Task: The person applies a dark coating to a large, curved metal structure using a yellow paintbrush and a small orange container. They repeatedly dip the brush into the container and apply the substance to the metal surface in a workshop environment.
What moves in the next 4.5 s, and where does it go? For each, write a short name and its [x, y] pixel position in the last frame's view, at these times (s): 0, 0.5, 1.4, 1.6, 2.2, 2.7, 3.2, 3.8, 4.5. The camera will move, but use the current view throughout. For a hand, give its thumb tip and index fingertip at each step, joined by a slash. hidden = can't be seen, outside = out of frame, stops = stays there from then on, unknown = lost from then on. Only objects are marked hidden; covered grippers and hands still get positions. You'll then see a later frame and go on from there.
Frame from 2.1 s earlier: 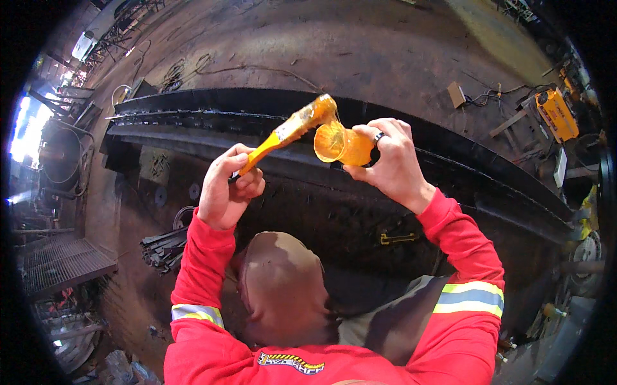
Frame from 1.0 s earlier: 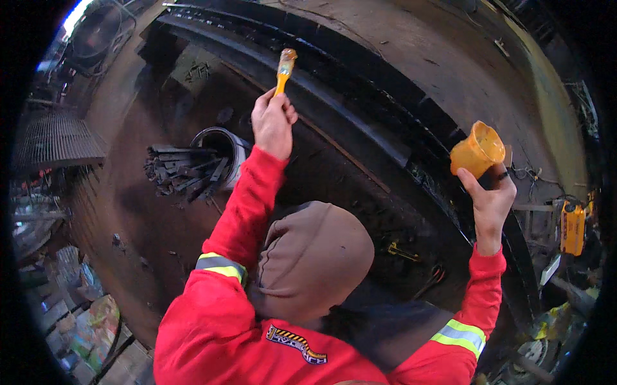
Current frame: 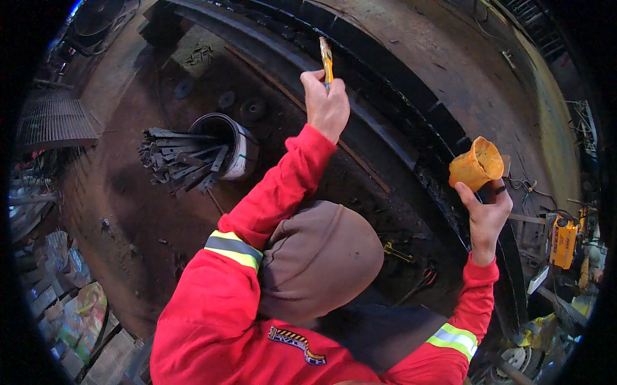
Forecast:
yellow paintbrush: [328, 65] [303, 64] [309, 41] [293, 45] [304, 46] [298, 37] [300, 44] [292, 45] [320, 70]
small orange container: [476, 165] [471, 165] [466, 164] stops
left hand: [332, 77]/[323, 71] [304, 83]/[300, 76] [317, 50]/[304, 48] [301, 58]/[290, 56] [305, 56]/[306, 58] [301, 44]/[300, 50] [303, 54]/[303, 54] [291, 53]/[288, 56] [322, 85]/[309, 78]
right hand: [459, 183]/[477, 163] [454, 184]/[471, 163] [449, 183]/[465, 162] stops

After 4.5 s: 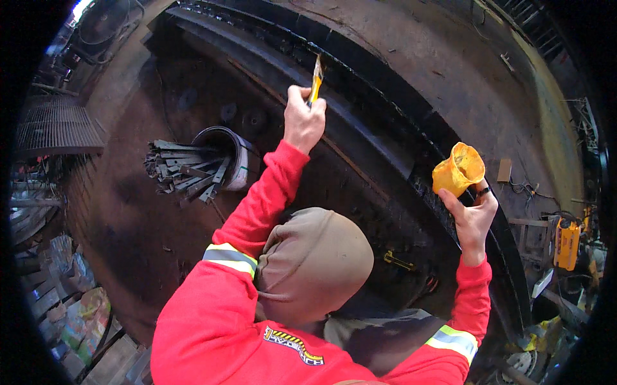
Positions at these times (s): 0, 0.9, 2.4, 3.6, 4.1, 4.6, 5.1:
yellow paintbrush: [316, 83] [313, 83] [347, 93] [352, 114] [330, 96] [331, 101] [304, 74]
left hand: [319, 97]/[307, 91] [313, 103]/[304, 94] [355, 112]/[359, 119] [357, 140]/[343, 129] [329, 111]/[327, 111] [333, 117]/[327, 115] [306, 90]/[303, 91]

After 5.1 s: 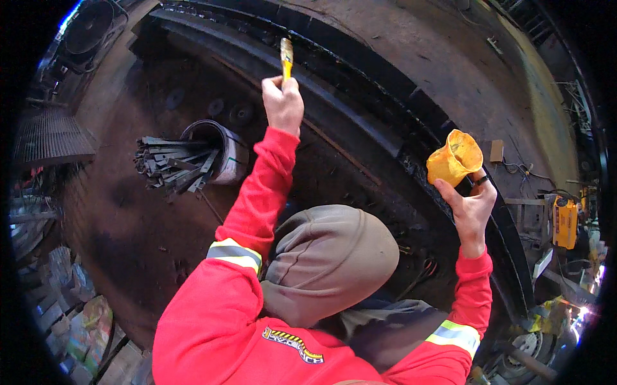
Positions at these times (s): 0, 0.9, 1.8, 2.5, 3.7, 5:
yellow paintbrush: [286, 64] [275, 61] [339, 89] [351, 106] [476, 202] [423, 157]
small orange container: [454, 159] [454, 158] [451, 158] [475, 190] [455, 191] [460, 173]
left hand: [289, 79]/[286, 80] [273, 79]/[274, 74] [347, 108]/[338, 102] [354, 125]/[344, 121] [451, 194]/[460, 188] [385, 147]/[388, 155]
right hand: [437, 181]/[452, 158] [436, 180]/[452, 158] [433, 180]/[450, 158] [458, 210]/[477, 191] [454, 204]/[474, 179] [449, 196]/[467, 172]

